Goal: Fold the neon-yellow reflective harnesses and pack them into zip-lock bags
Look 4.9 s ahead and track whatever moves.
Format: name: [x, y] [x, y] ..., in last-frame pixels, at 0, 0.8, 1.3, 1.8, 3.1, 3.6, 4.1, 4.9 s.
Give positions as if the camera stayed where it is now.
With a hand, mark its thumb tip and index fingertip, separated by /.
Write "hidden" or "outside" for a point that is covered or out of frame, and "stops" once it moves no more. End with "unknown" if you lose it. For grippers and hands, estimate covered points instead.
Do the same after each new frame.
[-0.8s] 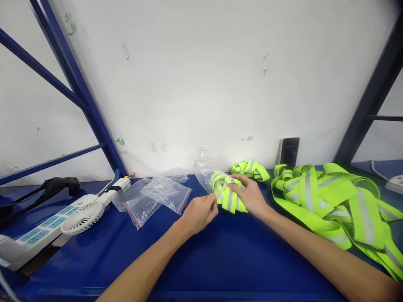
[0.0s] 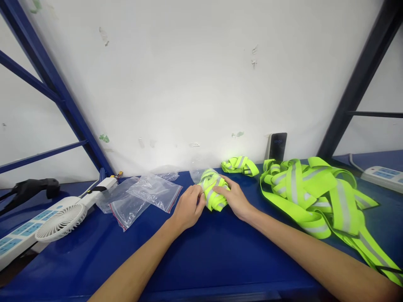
folded neon-yellow reflective harness: [214, 190] [214, 189] [205, 189] [204, 184] [213, 182] [212, 189] stops
clear zip-lock bag: [201, 178] [205, 178] [200, 181] [196, 180] [214, 181] [212, 186] [213, 185] [213, 189]
left hand: [203, 195]/[201, 201] [211, 200]/[209, 207] [199, 194]/[196, 195] [205, 195]/[204, 203] [204, 202]/[205, 206] [199, 201]/[199, 204] [200, 202]/[201, 205] [209, 213]/[208, 191]
right hand: [214, 188]/[213, 176] [217, 193]/[215, 178] [212, 196]/[205, 186] [214, 196]/[205, 196] [214, 193]/[211, 192] [215, 204]/[210, 187] [216, 195]/[215, 193] [223, 188]/[224, 190]

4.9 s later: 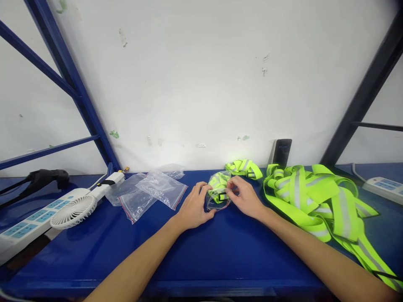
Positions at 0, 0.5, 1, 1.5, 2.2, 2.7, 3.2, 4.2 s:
folded neon-yellow reflective harness: [219, 188] [217, 190] [208, 194] [214, 194] [216, 192] [216, 192] [215, 190] [214, 187]
clear zip-lock bag: [219, 189] [217, 190] [209, 192] [214, 193] [216, 191] [216, 192] [215, 190] [214, 188]
left hand: [214, 212]/[214, 190] [214, 200]/[214, 189] [218, 202]/[208, 183] [213, 198]/[216, 185] [205, 193]/[214, 184] [216, 200]/[217, 197] stops
right hand: [229, 189]/[229, 191] [229, 185]/[229, 188] [218, 195]/[219, 181] [225, 197]/[224, 184] [229, 186]/[225, 186] [225, 197]/[219, 191] [224, 196]/[223, 196] [222, 198]/[220, 197]

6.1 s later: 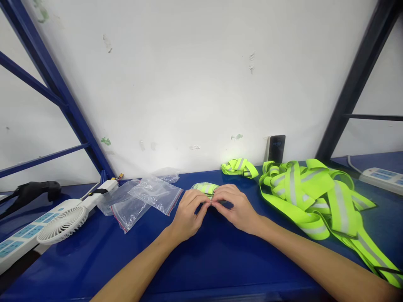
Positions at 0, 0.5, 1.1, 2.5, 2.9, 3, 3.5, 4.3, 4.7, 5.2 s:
folded neon-yellow reflective harness: [205, 190] [206, 188] [206, 189] [207, 194] [207, 194] [207, 194] [206, 199] [207, 198] [210, 200] [214, 199]
clear zip-lock bag: [205, 190] [205, 189] [205, 190] [207, 194] [207, 194] [207, 194] [206, 196] [208, 196] [211, 198] [214, 197]
left hand: [208, 205]/[211, 203] [207, 203]/[213, 201] [207, 205]/[212, 202] [207, 202]/[210, 201] [208, 202]/[211, 201] [208, 202]/[210, 201] [193, 190]/[194, 189] [210, 183]/[211, 186] [218, 187]/[218, 190] [210, 190]/[211, 194]
right hand: [214, 203]/[212, 204] [212, 202]/[212, 203] [213, 203]/[213, 204] [214, 200]/[212, 200] [214, 202]/[211, 202] [213, 202]/[211, 203] [220, 188]/[221, 190] [222, 185]/[222, 184] [221, 187]/[221, 187] [220, 189]/[223, 186]

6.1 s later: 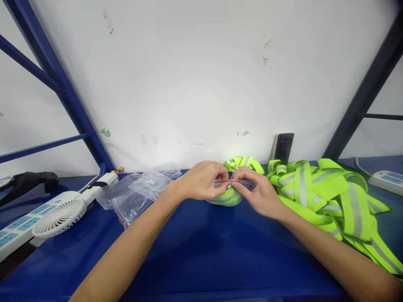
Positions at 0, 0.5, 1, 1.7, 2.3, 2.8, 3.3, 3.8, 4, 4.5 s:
folded neon-yellow reflective harness: [225, 195] [224, 195] [225, 197] [221, 190] [220, 184] [194, 155] [150, 172] stops
clear zip-lock bag: [225, 193] [224, 193] [225, 196] [220, 190] [218, 185] [192, 155] [149, 173] stops
folded neon-yellow reflective harness: [244, 164] [244, 164] [244, 164] [244, 164] [244, 164] [244, 164] [244, 164] [244, 164] [244, 164] [233, 165]
pile of clear zip-lock bags: [137, 193] [137, 193] [137, 193] [137, 193] [137, 193] [157, 198] [171, 210] [167, 205] [170, 202] [173, 202]
left hand: [225, 185]/[223, 187] [223, 186]/[221, 188] [220, 197]/[220, 201] [218, 199]/[216, 199] [173, 169]/[169, 162] [183, 182]/[176, 176] [197, 198]/[192, 184] [194, 187]/[184, 179] [194, 184]/[192, 176] [174, 171]/[173, 165]
right hand: [232, 182]/[233, 185] [232, 183]/[231, 186] [229, 197]/[226, 198] [229, 196]/[226, 197] [229, 189]/[231, 189] [209, 159]/[203, 157] unknown

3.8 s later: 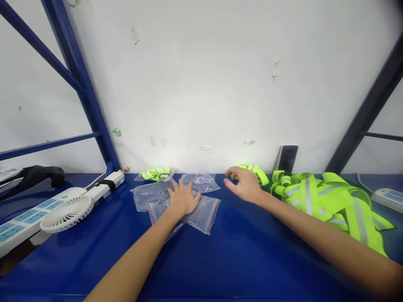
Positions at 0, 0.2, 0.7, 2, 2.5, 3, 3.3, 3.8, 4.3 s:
folded neon-yellow reflective harness: [253, 174] [253, 174] [242, 172] [246, 192] [237, 185] [240, 189] [238, 186] [250, 191] [249, 206]
pile of clear zip-lock bags: [176, 207] [179, 204] [181, 205] [208, 214] stops
left hand: [201, 192]/[191, 184] [201, 189]/[199, 181] [182, 174]/[181, 168] unknown
right hand: [226, 178]/[225, 176] [245, 176]/[244, 163] [244, 178]/[240, 172] [257, 179]/[248, 176] [254, 181]/[251, 176] [245, 193]/[241, 181] [243, 196]/[239, 175] [248, 185]/[254, 162] [252, 202]/[239, 177]

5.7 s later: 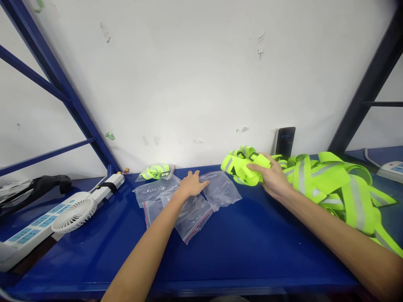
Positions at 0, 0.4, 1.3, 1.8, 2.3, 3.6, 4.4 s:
folded neon-yellow reflective harness: [245, 166] [243, 168] [227, 186] [234, 182] [232, 183] [228, 192] [232, 192]
clear zip-lock bag: [220, 190] [210, 171] [209, 173] [198, 176] [198, 175] [191, 178] [191, 178]
left hand: [209, 182]/[200, 174] [193, 162]/[193, 163] [207, 186]/[210, 169] [212, 187]/[220, 173] [216, 193]/[226, 177] [214, 202]/[219, 171] [223, 210]/[227, 178]
right hand: [248, 165]/[252, 155] [246, 166]/[248, 157] [233, 182]/[229, 174] [233, 177]/[238, 172] [234, 180]/[236, 172] [232, 193]/[227, 179] [233, 183]/[229, 177]

